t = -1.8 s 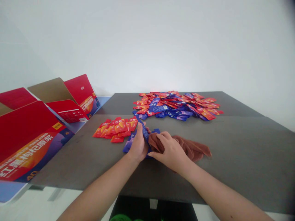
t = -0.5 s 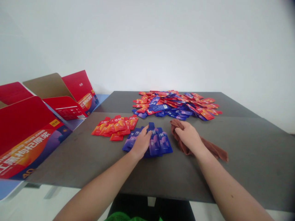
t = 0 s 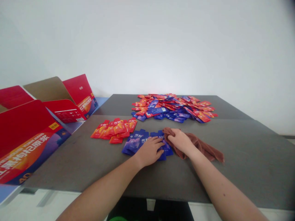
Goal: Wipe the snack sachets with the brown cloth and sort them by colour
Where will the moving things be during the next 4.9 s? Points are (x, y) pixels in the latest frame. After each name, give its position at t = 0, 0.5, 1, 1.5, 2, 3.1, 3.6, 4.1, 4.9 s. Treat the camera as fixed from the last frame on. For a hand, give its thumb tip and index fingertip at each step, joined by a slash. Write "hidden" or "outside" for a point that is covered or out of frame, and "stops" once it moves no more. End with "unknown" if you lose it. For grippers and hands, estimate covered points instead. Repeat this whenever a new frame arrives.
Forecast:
brown cloth: (196, 145) (174, 146) (174, 146) (174, 146) (174, 146) (174, 146) (186, 138) (163, 140) (181, 135)
blue sachets, second bunch: hidden hidden hidden (164, 118) (171, 114) (149, 130) (147, 131) (154, 135) (165, 134)
left hand: (164, 151)/(167, 145) (162, 148)/(166, 143) (163, 148)/(166, 144) (162, 148)/(165, 145) (162, 148)/(165, 145) (150, 127)/(156, 127) (151, 129)/(155, 129) (163, 148)/(164, 139) (170, 153)/(161, 127)
right hand: (169, 136)/(167, 134) (166, 120)/(166, 112) (158, 120)/(157, 115) (166, 123)/(167, 119) (175, 114)/(173, 113) (162, 127)/(159, 125) (181, 132)/(179, 127) (160, 143)/(157, 136) (164, 136)/(164, 129)

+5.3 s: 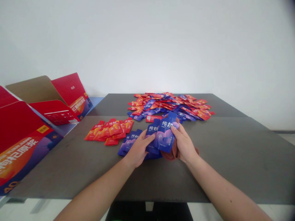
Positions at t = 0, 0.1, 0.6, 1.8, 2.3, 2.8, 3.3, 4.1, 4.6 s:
brown cloth: (172, 151) (172, 151) (169, 138) (181, 129) (175, 139) (169, 146) (178, 135) (178, 142) (178, 142)
blue sachets, second bunch: (163, 133) (162, 134) (153, 128) (152, 136) (158, 139) (152, 141) (148, 142) stops
left hand: (157, 135)/(156, 128) (159, 137)/(158, 130) (158, 138)/(155, 129) (147, 132)/(150, 131) (154, 136)/(157, 131) unknown
right hand: (172, 127)/(169, 118) (170, 127)/(169, 118) (159, 143)/(157, 135) (175, 138)/(173, 130) (175, 123)/(170, 123) (166, 133)/(166, 143) (187, 119)/(178, 123) (176, 120)/(178, 115) (179, 128)/(181, 125)

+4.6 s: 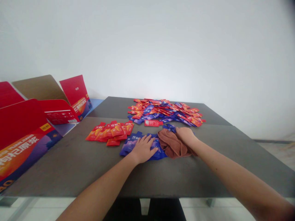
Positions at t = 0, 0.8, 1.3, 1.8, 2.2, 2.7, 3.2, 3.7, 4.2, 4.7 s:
brown cloth: (174, 144) (174, 144) (174, 144) (174, 144) (174, 144) (169, 144) (161, 141) (167, 139) (166, 146) (169, 153)
blue sachets, third bunch: hidden (182, 126) (175, 129) (166, 133) (156, 137) (148, 135) (146, 136) (148, 134) (157, 138) (154, 139)
left hand: (158, 149)/(155, 139) (157, 148)/(155, 139) (157, 149)/(155, 139) (157, 146)/(155, 136) (150, 134)/(161, 137) (148, 134)/(156, 135) (151, 137)/(156, 137) (149, 134)/(154, 134) (162, 149)/(158, 132) (158, 139)/(157, 132)
right hand: (175, 133)/(177, 130) (184, 120)/(182, 124) unknown

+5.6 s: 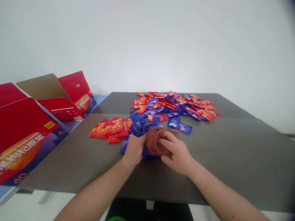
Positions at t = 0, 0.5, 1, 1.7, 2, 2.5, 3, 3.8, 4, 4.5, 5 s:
brown cloth: (159, 140) (176, 138) (177, 133) (164, 139) (167, 137) (177, 132) (168, 140) (177, 146) (183, 148) stops
blue sachets, third bunch: (142, 125) (140, 131) (137, 126) (143, 131) (146, 129) (151, 131) (134, 125) (144, 137) stops
blue sachet: (174, 123) (174, 123) (174, 123) (174, 123) (174, 123) (174, 123) (174, 123) (174, 123) (174, 123) (174, 123) (180, 123)
left hand: (153, 131)/(152, 127) (144, 130)/(144, 125) (135, 119)/(143, 122) (136, 122)/(148, 125) (146, 126)/(155, 125) (146, 127)/(149, 126) (128, 120)/(132, 120) (160, 144)/(165, 135) (166, 153)/(173, 146) (169, 157)/(176, 150) (169, 157)/(177, 151)
right hand: (165, 153)/(155, 146) (181, 132)/(175, 125) (183, 128)/(182, 119) (164, 146)/(159, 144) (155, 148)/(156, 139) (175, 133)/(173, 124) (169, 142)/(163, 138) (175, 124)/(172, 131) (182, 126)/(184, 123) (177, 126)/(180, 121) (179, 125)/(182, 117)

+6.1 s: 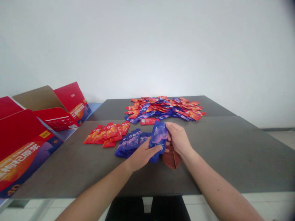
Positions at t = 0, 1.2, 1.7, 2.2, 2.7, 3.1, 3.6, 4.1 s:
brown cloth: (171, 157) (167, 129) (165, 154) (163, 155) (155, 142) (165, 152) (168, 141) (154, 148)
blue sachet: (159, 138) (154, 143) (148, 151) (146, 141) (145, 141) (121, 127) (132, 135) (132, 135)
left hand: (161, 145)/(163, 137) (158, 151)/(162, 144) (144, 141)/(152, 140) (136, 134)/(135, 128) (141, 134)/(142, 143) (121, 129)/(124, 135) (154, 146)/(153, 148) (158, 147)/(150, 129)
right hand: (167, 122)/(166, 131) (168, 126)/(165, 119) (155, 138)/(149, 132) (153, 141)/(149, 134) (156, 144)/(152, 132) (164, 146)/(157, 145) (167, 129)/(164, 124) (160, 130)/(153, 130)

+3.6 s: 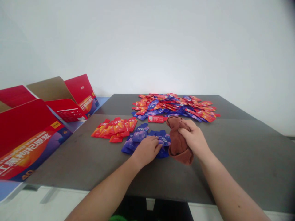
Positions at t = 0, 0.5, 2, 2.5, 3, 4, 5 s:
brown cloth: (179, 142) (164, 148) hidden (169, 167) (205, 141) (181, 144) (177, 148)
blue sachet: (189, 131) (189, 131) (165, 154) (162, 137) (159, 136) (158, 130) (136, 133)
left hand: (163, 145)/(161, 147) (168, 148)/(160, 127) unknown
right hand: (179, 128)/(176, 123) (173, 130)/(163, 128) (166, 148)/(160, 148) (165, 133)/(162, 136) (224, 117)/(227, 109) (169, 159)/(164, 163) (183, 145)/(181, 137)

